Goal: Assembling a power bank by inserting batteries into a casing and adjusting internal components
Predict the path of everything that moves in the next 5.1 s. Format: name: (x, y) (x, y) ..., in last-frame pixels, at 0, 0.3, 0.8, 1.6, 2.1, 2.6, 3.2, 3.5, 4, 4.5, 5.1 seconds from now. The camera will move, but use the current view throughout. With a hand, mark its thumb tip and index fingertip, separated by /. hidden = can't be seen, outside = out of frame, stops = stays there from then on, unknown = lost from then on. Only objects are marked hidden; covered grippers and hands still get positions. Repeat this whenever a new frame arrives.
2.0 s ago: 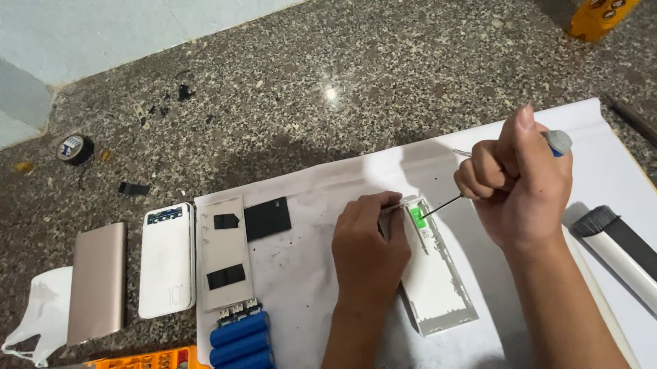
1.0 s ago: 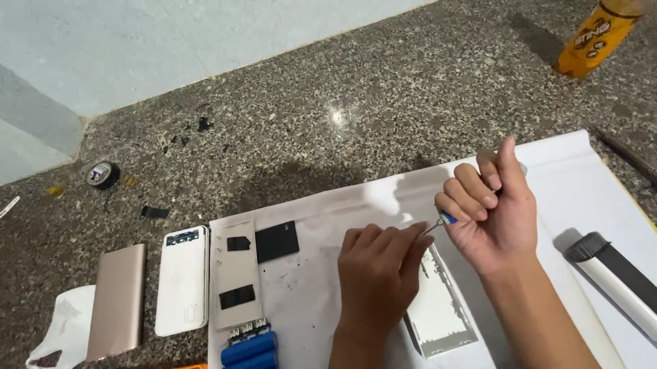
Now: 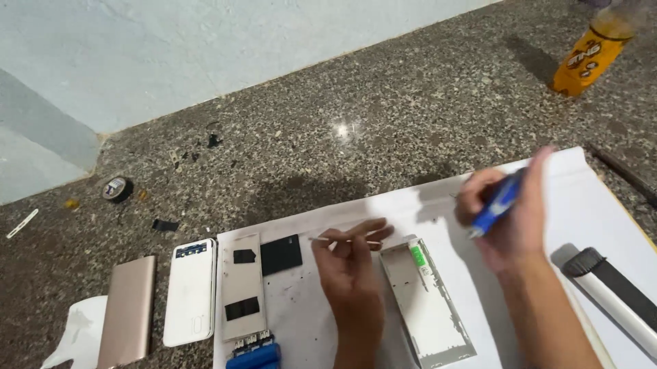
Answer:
blue screwdriver handle: (499, 203) (440, 207) (432, 210) (436, 224) (437, 227) (438, 216) (434, 222) (436, 225) (435, 225) (430, 226) (428, 227)
thin metal screwdriver shaft: (334, 240) (345, 238) (352, 237) (352, 248) (354, 251) (356, 228) (360, 235) (362, 237) (362, 239) (356, 241) (351, 245)
left hand: (358, 237)/(352, 237) (364, 231)/(351, 240) (367, 231)/(353, 239) (384, 240)/(363, 247) (390, 244)/(364, 251) (337, 229)/(354, 214) (334, 237)/(333, 239) (337, 236)/(337, 242) (339, 240)/(336, 246) (341, 240)/(339, 250) (354, 239)/(347, 248)
right hand: (548, 150)/(469, 195) (431, 181)/(434, 198) (422, 185)/(430, 206) (417, 231)/(416, 229) (417, 241)/(426, 233) (422, 230)/(426, 212) (416, 227)/(419, 222) (419, 236)/(429, 231) (415, 234)/(424, 230) (410, 232)/(421, 231) (408, 235)/(418, 233)

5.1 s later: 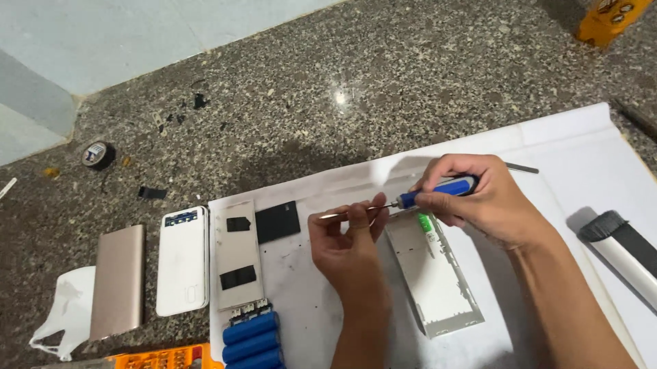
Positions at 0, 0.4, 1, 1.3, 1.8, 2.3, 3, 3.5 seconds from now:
blue screwdriver handle: (439, 192) (442, 187) (445, 185) (436, 192) (442, 182) (438, 185) (426, 175) (423, 185)
thin metal screwdriver shaft: (355, 211) (358, 205) (365, 202) (359, 208) (365, 194) (361, 198) (359, 164) (363, 167)
open white power bank casing: (433, 273) (433, 273) (433, 273) (433, 273) (433, 273) (433, 273) (433, 275) (407, 295)
left hand: (357, 205)/(350, 215) (371, 199)/(360, 207) (341, 203)/(339, 210) (344, 206)/(344, 214) (337, 196)/(344, 182) (340, 199)/(349, 201) (385, 225)/(390, 186) (381, 242)/(389, 212)
right hand: (418, 200)/(429, 197) (424, 198)/(429, 188) (427, 194)/(441, 186) (416, 201)/(426, 194) (423, 189)/(440, 183) (414, 193)/(430, 184) (406, 182)/(409, 172) (434, 144)/(442, 156)

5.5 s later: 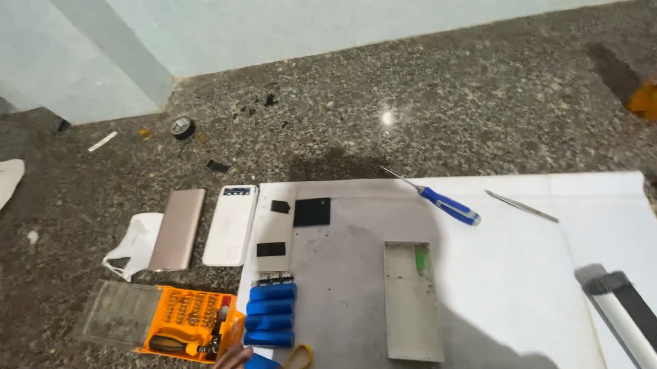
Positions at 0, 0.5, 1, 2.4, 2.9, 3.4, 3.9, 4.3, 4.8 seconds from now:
yellow tape loop: (299, 358) (299, 358) (299, 358) (299, 358) (299, 358) (304, 360) (344, 224) (351, 188) (354, 191)
blue cylindrical battery: (262, 362) (378, 260) (372, 241) (407, 228) (390, 273) (387, 279) (395, 281) (384, 276) (376, 270)
left hand: (293, 355)/(279, 340) (392, 271)/(375, 258) (389, 252)/(360, 233) (376, 207)/(380, 197) (291, 244)/(292, 230) (303, 368)/(294, 362) (343, 240)/(336, 230) (354, 204)/(347, 199) (357, 207)/(353, 200)

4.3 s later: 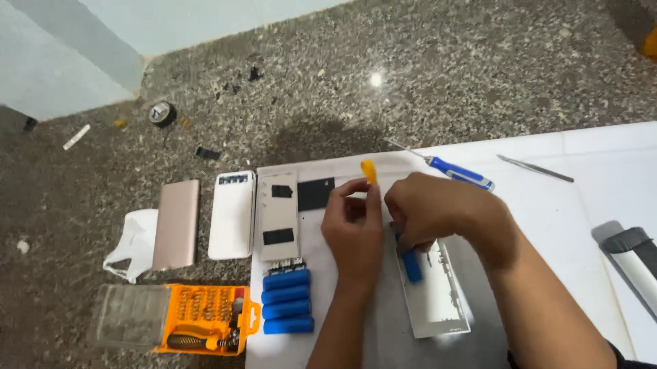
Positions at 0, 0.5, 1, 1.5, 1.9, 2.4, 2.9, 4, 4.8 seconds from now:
yellow tape loop: (369, 172) (368, 178) (371, 177) (378, 180) (383, 175) (385, 172) (260, 223) outside outside
left hand: (373, 189)/(366, 184) (378, 193)/(373, 185) (382, 192)/(375, 187) (391, 197)/(385, 188) (391, 194)/(382, 185) (387, 194)/(377, 183) (243, 251)/(233, 245) (310, 290)/(272, 256) (317, 291)/(293, 277)
right hand: (404, 251)/(408, 237) (398, 231)/(418, 224) (408, 225)/(417, 213) (387, 194)/(385, 183) (391, 178)/(401, 180) (392, 170)/(399, 170) (417, 145)/(415, 144) (415, 158)/(418, 165) (410, 169)/(410, 168)

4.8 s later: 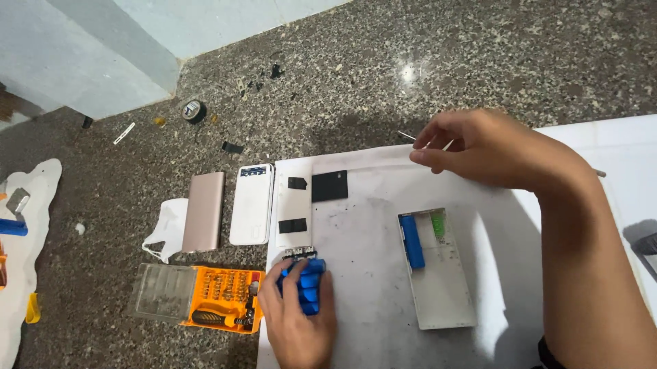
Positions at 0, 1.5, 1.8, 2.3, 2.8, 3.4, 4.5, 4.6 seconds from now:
blue cylindrical battery: (307, 266) (316, 277) (320, 283) (318, 282) (319, 285) (314, 284) (314, 265) (321, 255)
blue cylindrical battery: (305, 281) (313, 292) (315, 297) (314, 298) (314, 300) (311, 299) (306, 278) (313, 269)
blue cylindrical battery: (307, 294) (312, 307) (314, 313) (314, 316) (318, 318) hidden (294, 289) (304, 282)
blue cylindrical battery: (309, 307) (310, 320) (312, 326) (314, 330) hidden hidden (314, 308) (314, 308)
left hand: (327, 275)/(305, 261) (334, 283)/(319, 276) (337, 292)/(323, 278) (340, 296)/(328, 281) (342, 297)/(331, 280) (335, 290)/(331, 281) (339, 284)/(333, 267) (343, 273)/(338, 258)
right hand: (418, 157)/(419, 157) (427, 158)/(427, 157) (427, 160)/(426, 157) (423, 162)/(416, 159) (423, 161)/(419, 161) (429, 155)/(423, 155) stops

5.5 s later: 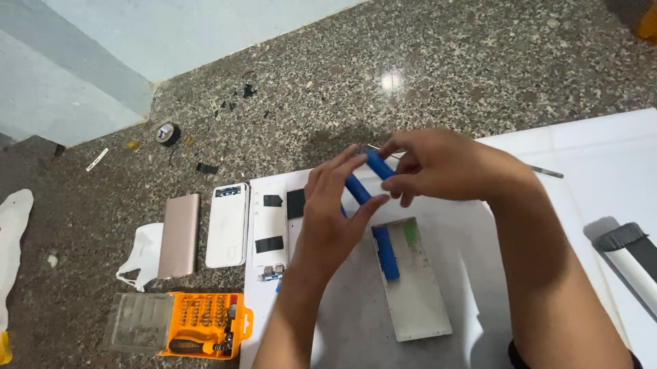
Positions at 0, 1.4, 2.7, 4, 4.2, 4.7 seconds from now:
blue cylindrical battery: (381, 167) (426, 134) (411, 203) (409, 241) (405, 242) (408, 256)
blue cylindrical battery: (357, 190) (387, 178) stops
blue cylindrical battery: (344, 209) (380, 187) stops
blue cylindrical battery: (279, 287) (322, 265) (333, 184) (345, 190) stops
left hand: (387, 198)/(368, 160) (341, 273)/(314, 242) (379, 217)/(373, 192) (388, 287)/(386, 200) (391, 290)/(387, 200) (393, 282)/(390, 204)
right hand: (386, 185)/(378, 166) (427, 148)/(422, 138) (417, 213)/(412, 184) (398, 234)/(406, 220) (399, 234)/(413, 223) (402, 242)/(418, 231)

